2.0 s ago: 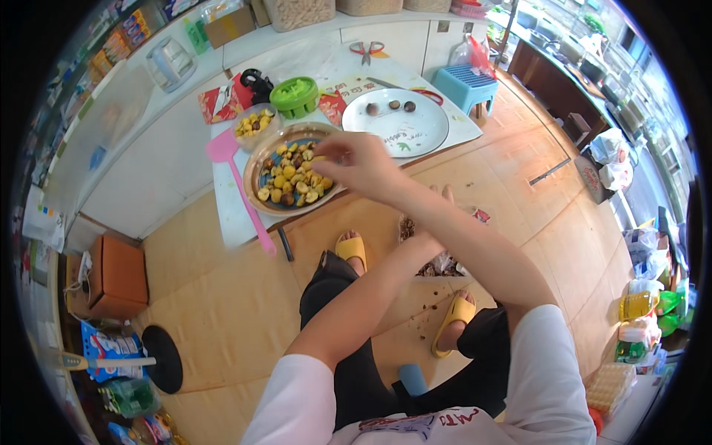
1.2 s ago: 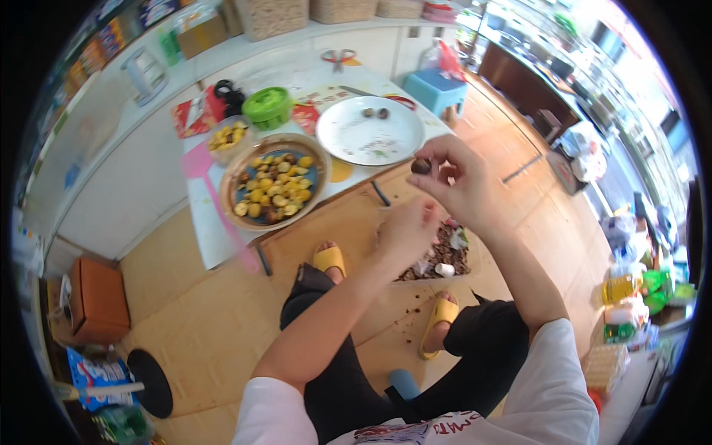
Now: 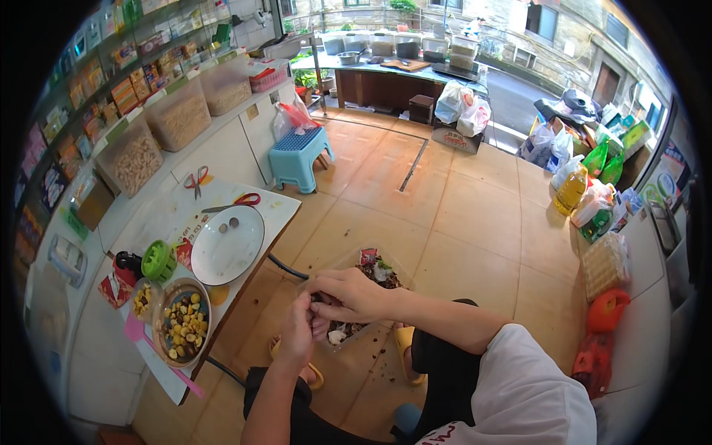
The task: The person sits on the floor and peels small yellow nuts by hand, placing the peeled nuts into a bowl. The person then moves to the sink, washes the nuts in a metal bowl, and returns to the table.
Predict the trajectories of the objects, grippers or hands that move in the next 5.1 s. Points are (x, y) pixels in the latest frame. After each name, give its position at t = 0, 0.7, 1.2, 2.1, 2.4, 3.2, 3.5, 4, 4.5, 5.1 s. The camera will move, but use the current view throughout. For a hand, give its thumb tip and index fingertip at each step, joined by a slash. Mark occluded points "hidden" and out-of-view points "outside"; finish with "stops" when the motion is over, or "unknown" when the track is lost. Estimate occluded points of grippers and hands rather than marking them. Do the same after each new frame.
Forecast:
brown chestnut: (317, 299) (310, 298) (311, 299) (308, 299) (306, 292) (344, 258) (311, 294) (312, 295) (311, 293) (309, 290)
left hand: (303, 292)/(320, 308) (308, 290)/(321, 307) (311, 283)/(330, 293) (309, 282)/(329, 294) (304, 280)/(321, 290) (311, 278)/(324, 283) (295, 273)/(324, 272) (302, 277)/(333, 287) (311, 284)/(327, 298) (309, 281)/(324, 299)
right hand: (318, 309)/(312, 295) (340, 276)/(326, 278) (333, 277)/(323, 277) (326, 287)/(323, 281) (320, 287)/(320, 280) (353, 246)/(348, 253) (335, 268)/(337, 268) (327, 289)/(332, 285) (323, 286)/(324, 284) (331, 257)/(333, 266)

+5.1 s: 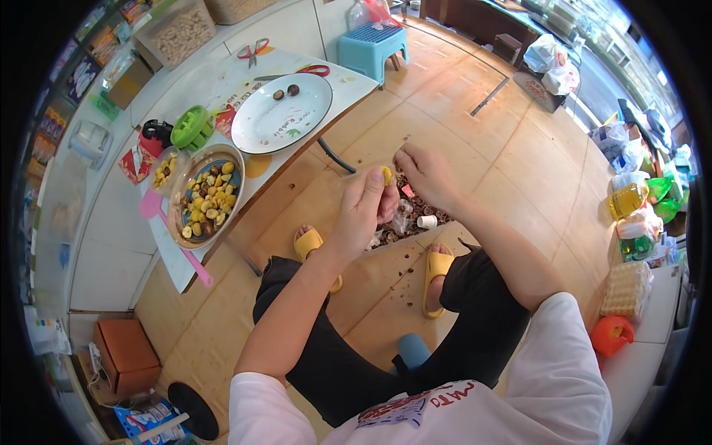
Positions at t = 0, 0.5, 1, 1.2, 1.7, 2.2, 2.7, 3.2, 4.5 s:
brown chestnut: (278, 95) (278, 95) (278, 95) (278, 95) (278, 95) (278, 95) (284, 90) (360, 166) (385, 180)
left hand: (377, 167)/(387, 194) (367, 162)/(386, 186) (379, 170)/(395, 186) (379, 171)/(391, 190) (376, 169)/(384, 183) (358, 169)/(373, 181) (372, 169)/(383, 184) (347, 162)/(352, 160) (383, 192)/(380, 173)
right hand: (401, 151)/(399, 162) (392, 186)/(388, 162) (389, 187)/(383, 168) (392, 177)/(388, 159) (397, 160)/(393, 157) (221, 168)/(223, 159) (286, 90)/(285, 84) (362, 177)/(359, 155) (383, 168)/(387, 187)

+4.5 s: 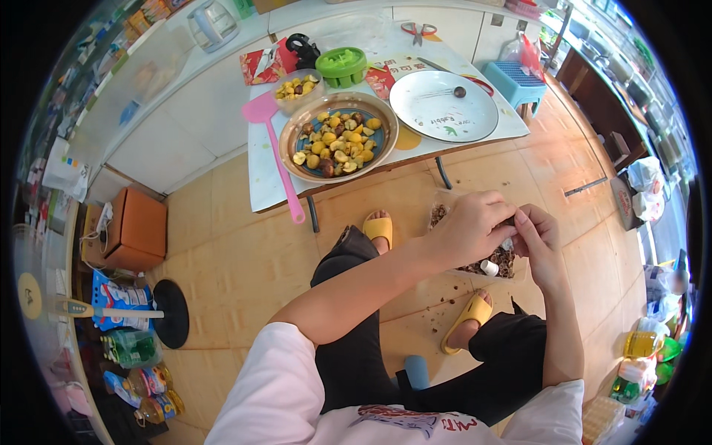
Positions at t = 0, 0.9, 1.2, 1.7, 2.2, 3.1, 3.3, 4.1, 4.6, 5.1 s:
brown chestnut: (512, 220) (511, 208) (501, 204) (503, 209) (502, 215) hidden hidden hidden hidden hidden
left hand: (510, 230)/(518, 214) (508, 217)/(519, 196) (499, 216)/(504, 194) (496, 193)/(497, 228) (502, 193)/(485, 226) (514, 198)/(508, 230) (516, 200)/(510, 230) (515, 203)/(512, 231) (522, 212)/(518, 229) (514, 217)/(507, 224)
right hand: (521, 211)/(512, 227) (521, 201)/(514, 201) (525, 201)/(515, 200) (510, 214)/(508, 210) (514, 203)/(515, 199) (512, 217)/(508, 212) (515, 214)/(507, 212) (521, 215)/(513, 208) (517, 220)/(512, 212) (513, 231)/(515, 219)

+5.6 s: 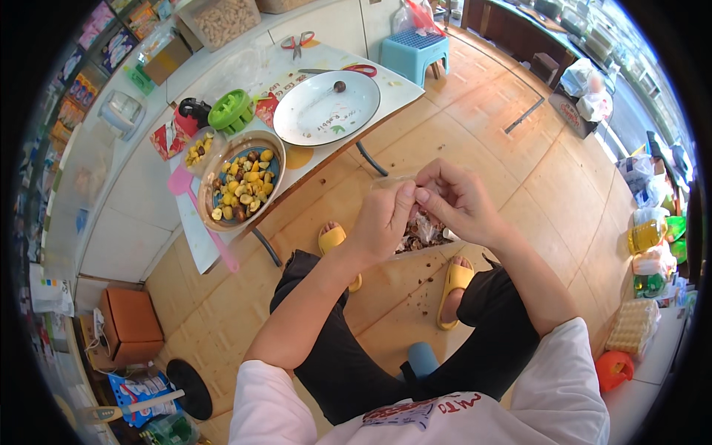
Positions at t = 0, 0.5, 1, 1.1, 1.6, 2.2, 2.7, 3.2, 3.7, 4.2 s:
left hand: (411, 183)/(416, 209) (412, 189)/(424, 209) (403, 174)/(411, 215) (399, 174)/(407, 212) (402, 183)/(407, 207) (409, 193)/(405, 203) (408, 195)/(411, 201) (397, 186)/(406, 217) (395, 183)/(404, 218) (399, 189)/(416, 204)
right hand: (422, 194)/(421, 190) (425, 193)/(424, 187) (421, 188)/(415, 187) (419, 188)/(413, 183) (411, 206)/(408, 195) (413, 205)/(405, 190) (414, 203)/(408, 194) (420, 202)/(409, 194) (416, 202)/(407, 190) (415, 204)/(406, 188)

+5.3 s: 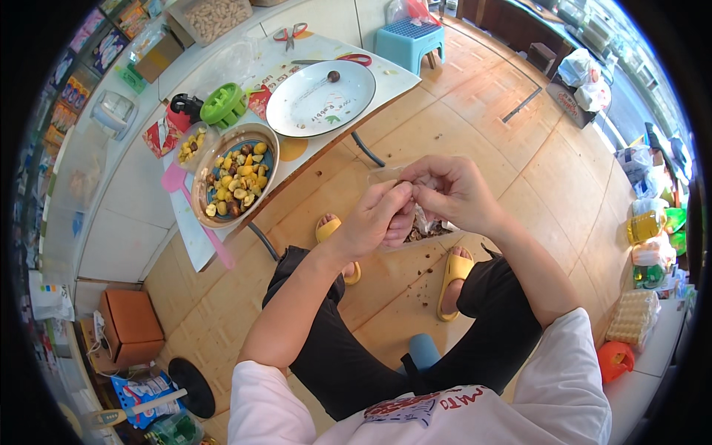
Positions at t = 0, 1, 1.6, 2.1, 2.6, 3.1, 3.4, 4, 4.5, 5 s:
brown chestnut: hidden hidden (416, 198) (216, 173) hidden hidden hidden hidden hidden hidden
brown chestnut: (334, 77) (334, 77) (334, 77) (334, 77) (327, 79) (409, 186) (424, 192) hidden hidden (428, 196)
left hand: (405, 185)/(402, 210) (410, 183)/(422, 204) (410, 195)/(427, 203) (233, 163)/(218, 155) (295, 155)/(281, 143) (398, 168)/(416, 195) (415, 172)/(435, 202) (422, 187)/(434, 203) (428, 189)/(437, 212) (417, 178)/(416, 216)
right hand: (417, 190)/(406, 184) (419, 194)/(411, 180) (432, 171)/(422, 169) (426, 126)/(420, 119) (330, 85)/(327, 78) (408, 202)/(407, 168) (427, 206)/(425, 181) (435, 207)/(422, 184) (429, 207)/(423, 183) (445, 188)/(428, 178)

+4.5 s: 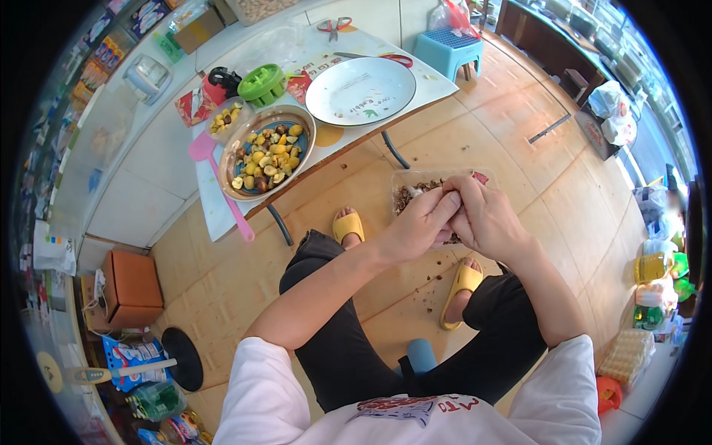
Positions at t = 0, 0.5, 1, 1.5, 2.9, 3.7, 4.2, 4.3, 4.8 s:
brown chestnut: hidden (459, 198) hidden hidden hidden (469, 157) (468, 163) (464, 158) (447, 165)
left hand: (458, 193)/(463, 216) (450, 180)/(444, 216) (444, 172)/(441, 209) (452, 179)/(455, 198) (468, 159)/(464, 153) (465, 150)/(465, 149) (465, 155)/(463, 153) (459, 150)/(459, 150) (442, 165)/(444, 161)
right hand: (456, 211)/(454, 187) (474, 194)/(459, 183) (453, 190)/(451, 185) (462, 178)/(460, 183) (470, 155)/(472, 147) (467, 157)/(467, 150) (471, 164)/(467, 158) (474, 165)/(469, 158) (468, 162)/(458, 161)

